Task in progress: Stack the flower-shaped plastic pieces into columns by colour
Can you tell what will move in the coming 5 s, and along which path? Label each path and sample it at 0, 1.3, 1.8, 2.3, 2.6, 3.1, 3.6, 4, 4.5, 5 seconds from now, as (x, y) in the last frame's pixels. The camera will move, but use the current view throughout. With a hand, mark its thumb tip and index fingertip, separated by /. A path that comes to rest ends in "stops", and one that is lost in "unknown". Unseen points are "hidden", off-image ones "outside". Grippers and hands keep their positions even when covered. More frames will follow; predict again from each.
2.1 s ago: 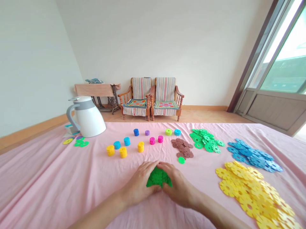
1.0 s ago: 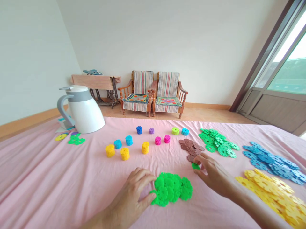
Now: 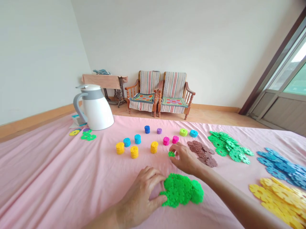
small green flower-shaped piece: hidden hidden hidden hidden (167, 179) (171, 154) (170, 156) (170, 156) (170, 156) hidden
small green flower-shaped piece: hidden hidden hidden hidden hidden hidden hidden hidden (168, 179) (169, 158)
left hand: (167, 199)/(171, 183) (166, 212)/(171, 183) (163, 215)/(166, 197) (145, 179)/(157, 177) (147, 179)/(157, 176) (148, 180)/(157, 179) stops
right hand: (173, 157)/(171, 154) (178, 157)/(171, 153) (179, 166)/(173, 166) (169, 184)/(162, 179) (166, 184)/(161, 181) (172, 157)/(170, 155) (173, 158)/(171, 154) (171, 185)/(166, 178) (166, 185)/(166, 182) (171, 164)/(168, 160)

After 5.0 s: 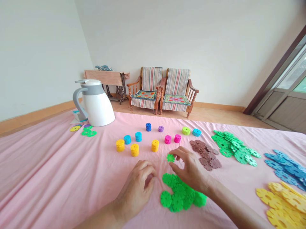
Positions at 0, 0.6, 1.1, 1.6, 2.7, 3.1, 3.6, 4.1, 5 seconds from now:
small green flower-shaped piece: (166, 178) (166, 178) (166, 178) (167, 169) (172, 155) (172, 155) hidden hidden hidden
small green flower-shaped piece: hidden hidden hidden hidden hidden (175, 181) (174, 153) (172, 154) (172, 155)
right hand: (172, 164)/(169, 159) (173, 157)/(171, 153) (170, 186)/(167, 178) (169, 173)/(169, 171) (178, 186)/(170, 181) (176, 188)/(173, 185) (177, 157)/(175, 154) (175, 157)/(173, 154) (179, 180)/(174, 176)

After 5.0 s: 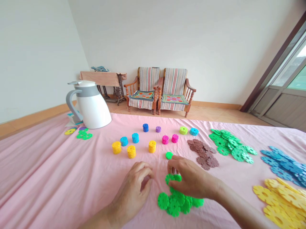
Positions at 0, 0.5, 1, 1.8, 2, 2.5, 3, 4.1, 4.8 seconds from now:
small green flower-shaped piece: (163, 201) (163, 200) (162, 163) (170, 154) (172, 154) (172, 154) hidden hidden hidden
small green flower-shaped piece: (169, 179) (169, 179) (169, 179) (169, 179) (169, 179) (170, 175) (170, 152) (172, 155) (172, 155)
small green flower-shaped piece: hidden hidden (162, 197) (162, 197) (162, 197) (162, 197) (162, 197) (163, 196) (167, 156)
left hand: (146, 182)/(155, 182) (168, 216)/(170, 199) (163, 169)/(167, 160) (172, 158)/(173, 153) (172, 167)/(173, 162) (169, 183)/(175, 176) (169, 157)/(171, 152) (160, 208)/(170, 195) (166, 161)/(170, 157)
right hand: (176, 181)/(172, 178) (183, 166)/(183, 170) (189, 170)/(186, 170) stops

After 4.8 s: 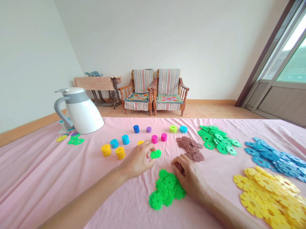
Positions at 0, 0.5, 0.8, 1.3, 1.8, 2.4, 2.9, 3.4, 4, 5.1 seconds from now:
small green flower-shaped piece: hidden hidden hidden hidden (157, 179) (156, 180) (147, 166) (144, 163) (144, 163) hidden
small green flower-shaped piece: hidden hidden hidden hidden hidden hidden hidden (160, 183) (157, 183) (145, 164)
left hand: (152, 160)/(156, 155) (157, 154)/(159, 151) (157, 155)/(160, 152) (160, 202)/(160, 189) (152, 185)/(155, 179) (152, 188)/(160, 177) (143, 171)/(150, 167) (157, 190)/(158, 181) (155, 191)/(157, 183) (145, 167)/(149, 162)

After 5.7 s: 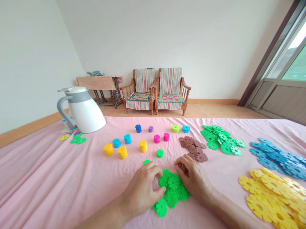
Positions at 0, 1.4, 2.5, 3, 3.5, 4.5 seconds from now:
small green flower-shaped piece: (163, 182) (148, 163) stops
small green flower-shaped piece: hidden hidden hidden hidden (168, 178) (163, 151)
left hand: (162, 191)/(164, 183) (144, 167)/(150, 163) (143, 166)/(145, 170) (142, 166)/(148, 169) (145, 182)/(152, 186) (144, 181)/(150, 185)
right hand: (179, 168)/(176, 169) (179, 167)/(177, 169) (162, 165)/(155, 167) (161, 163)/(155, 166) (172, 178)/(164, 176) (164, 153)/(163, 151)

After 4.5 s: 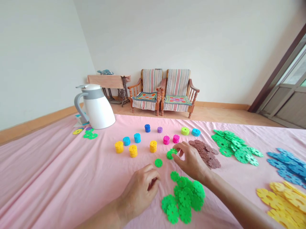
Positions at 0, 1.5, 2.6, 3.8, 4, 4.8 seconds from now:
small green flower-shaped piece: (175, 176) (175, 176) (172, 175) (158, 160) stops
left hand: (155, 181)/(161, 186) (155, 181)/(161, 186) (173, 182)/(177, 180) (155, 163)/(160, 160) (156, 165)/(161, 162) (180, 185)/(189, 181)
right hand: (174, 155)/(174, 153) (179, 181)/(176, 182) (193, 172)/(190, 172) (194, 174)/(190, 174) stops

